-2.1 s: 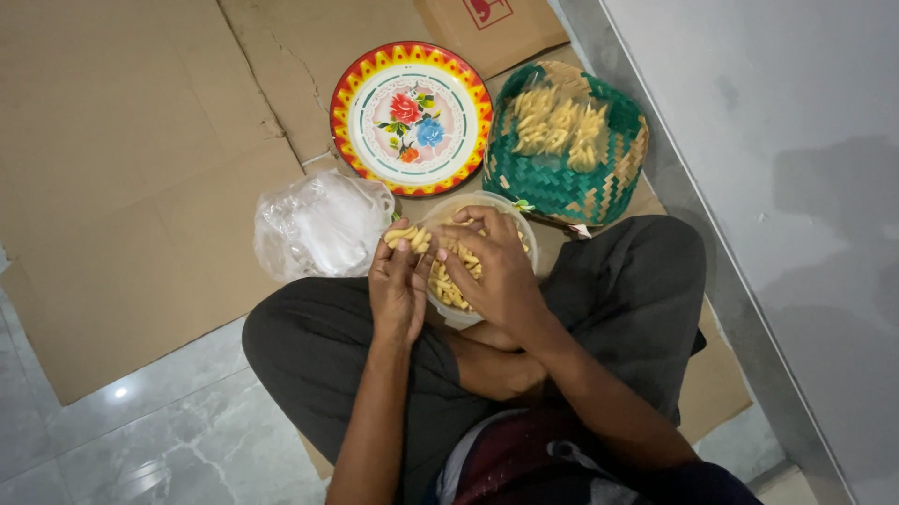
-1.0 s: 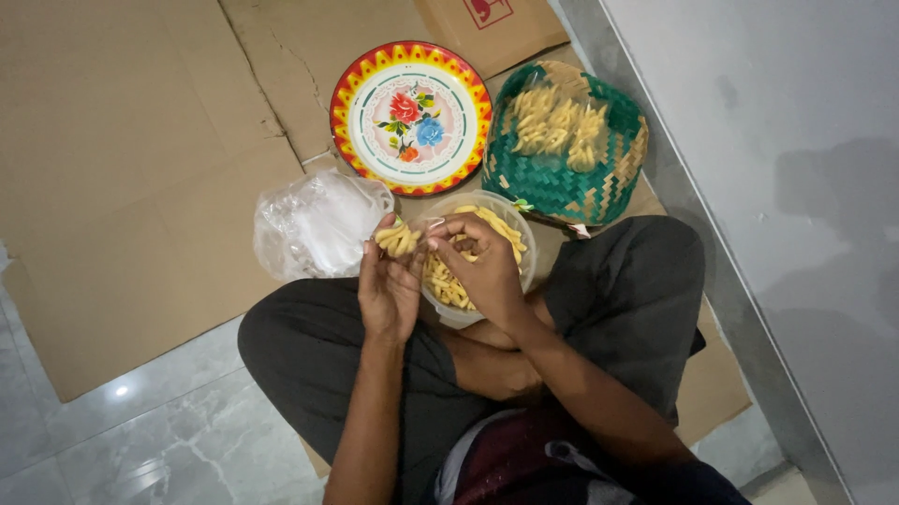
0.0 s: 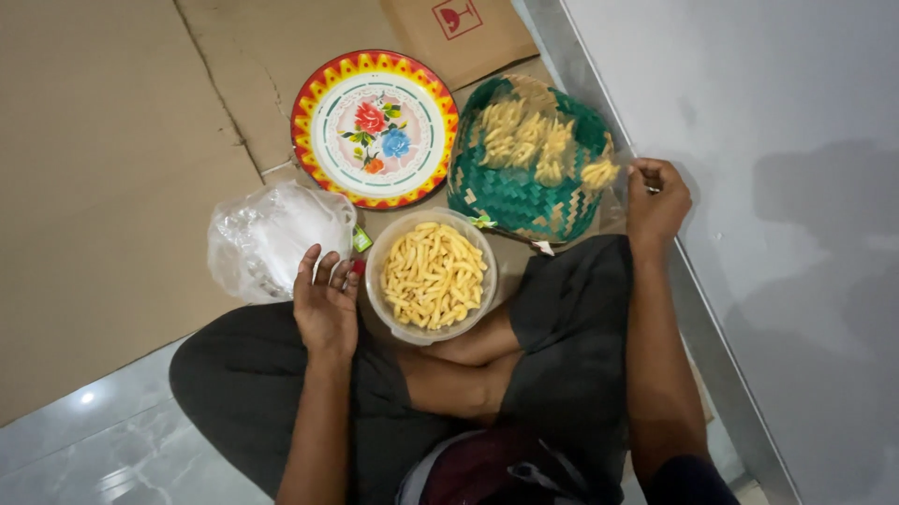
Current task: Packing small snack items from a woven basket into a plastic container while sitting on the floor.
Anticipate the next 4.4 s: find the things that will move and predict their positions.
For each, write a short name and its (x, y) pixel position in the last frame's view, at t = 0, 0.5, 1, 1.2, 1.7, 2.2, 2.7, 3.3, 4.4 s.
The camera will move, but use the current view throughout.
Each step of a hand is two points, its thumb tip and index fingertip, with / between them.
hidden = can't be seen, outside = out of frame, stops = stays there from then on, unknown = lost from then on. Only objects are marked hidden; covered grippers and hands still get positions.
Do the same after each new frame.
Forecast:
small clear pouch of yellow snack sticks: (601, 173) (602, 167) (561, 176) (535, 178) (524, 162) stops
right hand: (634, 171)/(635, 165) (634, 166)/(627, 156) (593, 170)/(589, 167) (559, 171)/(552, 166) (542, 154)/(538, 148) (562, 189)/(560, 186) (539, 219)/(544, 227) (554, 190)/(561, 173) (565, 164)/(566, 150)

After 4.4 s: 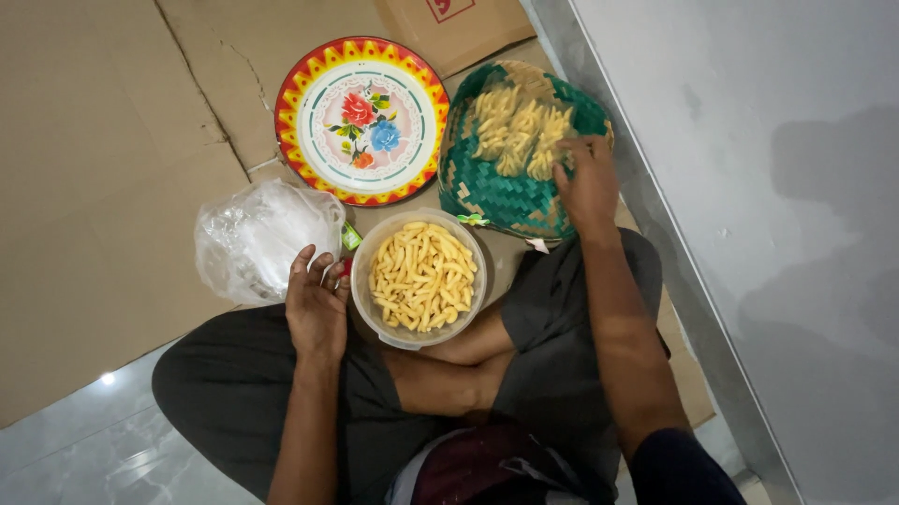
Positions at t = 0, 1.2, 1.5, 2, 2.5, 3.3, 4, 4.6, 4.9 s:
small clear pouch of yellow snack sticks: (545, 163) (527, 174) stops
small clear plastic pouch: hidden hidden hidden (301, 250) (378, 272) (394, 276) (391, 279) (402, 284) (401, 279)
left hand: (297, 266)/(309, 247) (278, 249)/(262, 245) (244, 231)/(241, 235) (295, 240)/(302, 234) (377, 271)/(367, 273) (390, 270)/(381, 278) (389, 274)/(390, 266) (410, 308)/(411, 259) (405, 302)/(410, 255)
right hand: (557, 162)/(559, 147) (631, 180)/(641, 163) (629, 184)/(640, 165) (595, 205)/(594, 185) (465, 256)/(448, 258) (410, 275)/(405, 267) (401, 286)/(388, 272) (418, 298)/(412, 305) (412, 301)/(398, 281)

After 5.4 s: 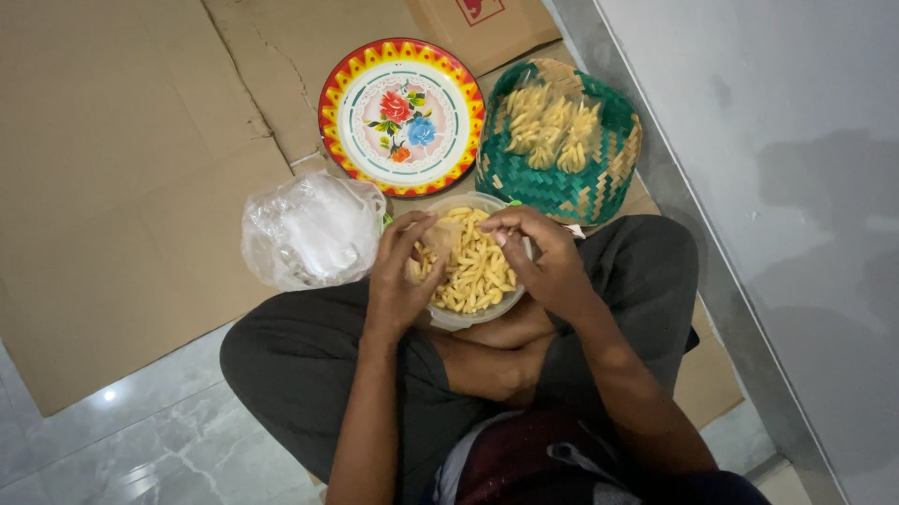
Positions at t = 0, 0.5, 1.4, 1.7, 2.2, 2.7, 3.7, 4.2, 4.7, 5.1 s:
small clear plastic pouch: (440, 240) (431, 240) (438, 238) (437, 237) (420, 235) (421, 236) (429, 237) (428, 236) (424, 236) (413, 233)
left hand: (446, 257)/(438, 216) (446, 252)/(427, 209) (448, 257)/(431, 213) (450, 257)/(432, 213) (437, 247)/(407, 202) (438, 249)/(407, 203) (445, 252)/(420, 207) (445, 253)/(422, 209) (444, 253)/(419, 207) (431, 245)/(398, 203)
right hand: (494, 241)/(483, 225) (474, 288)/(472, 290) (482, 239)/(480, 224) (456, 237)/(449, 223) (469, 267)/(464, 261) (479, 241)/(474, 228) (479, 228)/(468, 222) (448, 220)/(429, 209) (453, 242)/(422, 235) (455, 268)/(457, 266)

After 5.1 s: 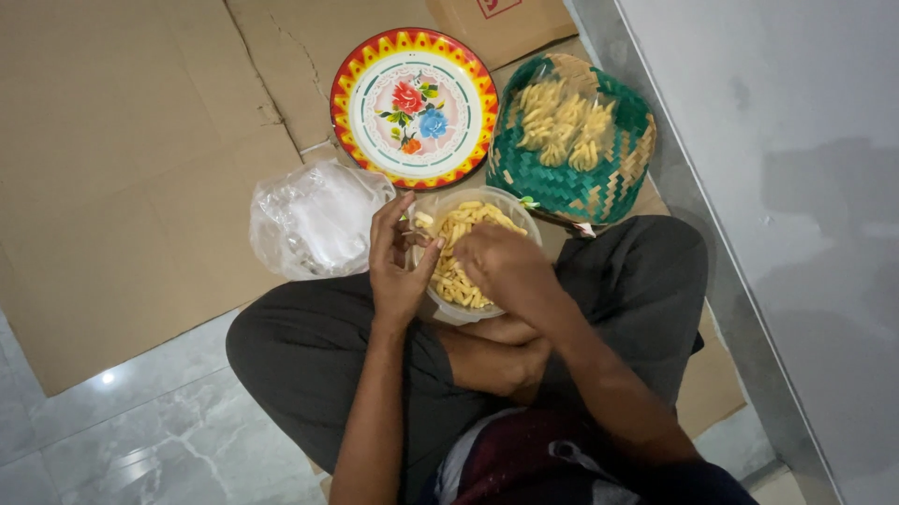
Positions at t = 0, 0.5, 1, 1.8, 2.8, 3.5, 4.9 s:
left hand: (442, 237)/(410, 193) (450, 241)/(420, 194) (449, 240)/(421, 193) (453, 243)/(425, 196) (454, 244)/(431, 200) (453, 244)/(428, 199) (447, 241)/(418, 196)
right hand: (465, 260)/(467, 258) (452, 280)/(462, 271) (449, 270)/(459, 264) (489, 241)/(485, 232) (464, 227)/(448, 227) (469, 232)/(447, 226) (489, 235)/(494, 226)

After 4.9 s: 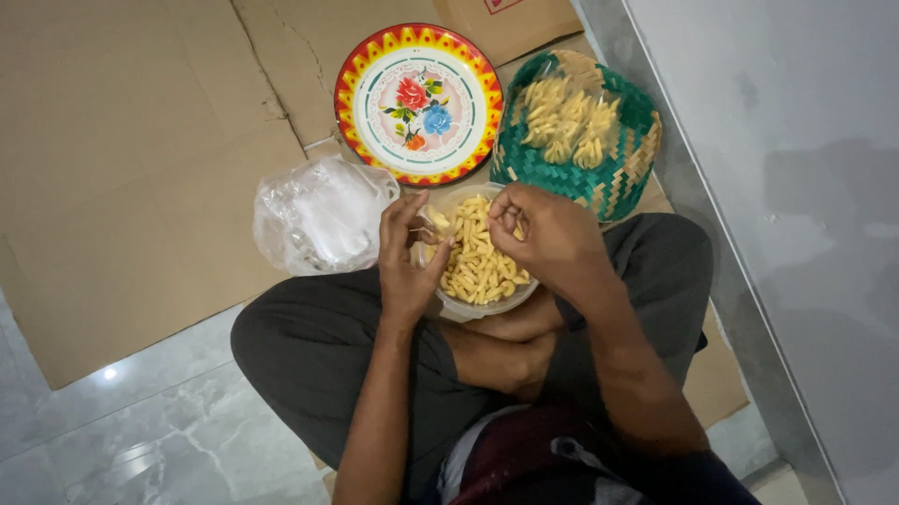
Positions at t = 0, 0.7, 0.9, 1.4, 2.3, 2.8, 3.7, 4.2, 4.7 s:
small clear plastic pouch: (438, 222) (449, 223) (452, 223) (442, 218) (439, 219) (440, 220) (417, 207) (416, 209) (430, 213)
left hand: (453, 237)/(425, 191) (460, 240)/(441, 199) (460, 240)/(445, 199) (455, 236)/(429, 194) (455, 235)/(430, 194) (458, 234)/(430, 195) (423, 224)/(395, 191) (426, 227)/(405, 197) (422, 229)/(412, 207)
right hand: (496, 230)/(501, 221) (490, 226)/(523, 231) (486, 224)/(526, 227) (473, 203)/(478, 204) (471, 227)/(479, 226) (468, 224)/(475, 225) (450, 256)/(448, 241) (485, 219)/(472, 205) (467, 205)/(465, 192)

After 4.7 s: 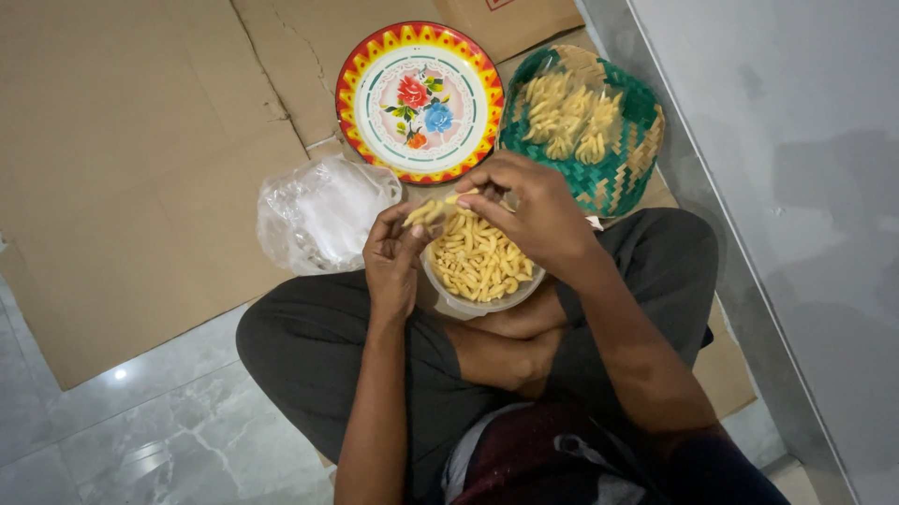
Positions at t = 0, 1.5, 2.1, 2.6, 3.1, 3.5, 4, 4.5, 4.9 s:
right hand: (464, 203)/(462, 190) (446, 207)/(444, 202) (450, 221)/(434, 203) (445, 230)/(426, 207) (441, 226)/(425, 212) (453, 212)/(446, 207) (450, 210)/(435, 201) (451, 213)/(448, 210) (443, 218)/(437, 213)

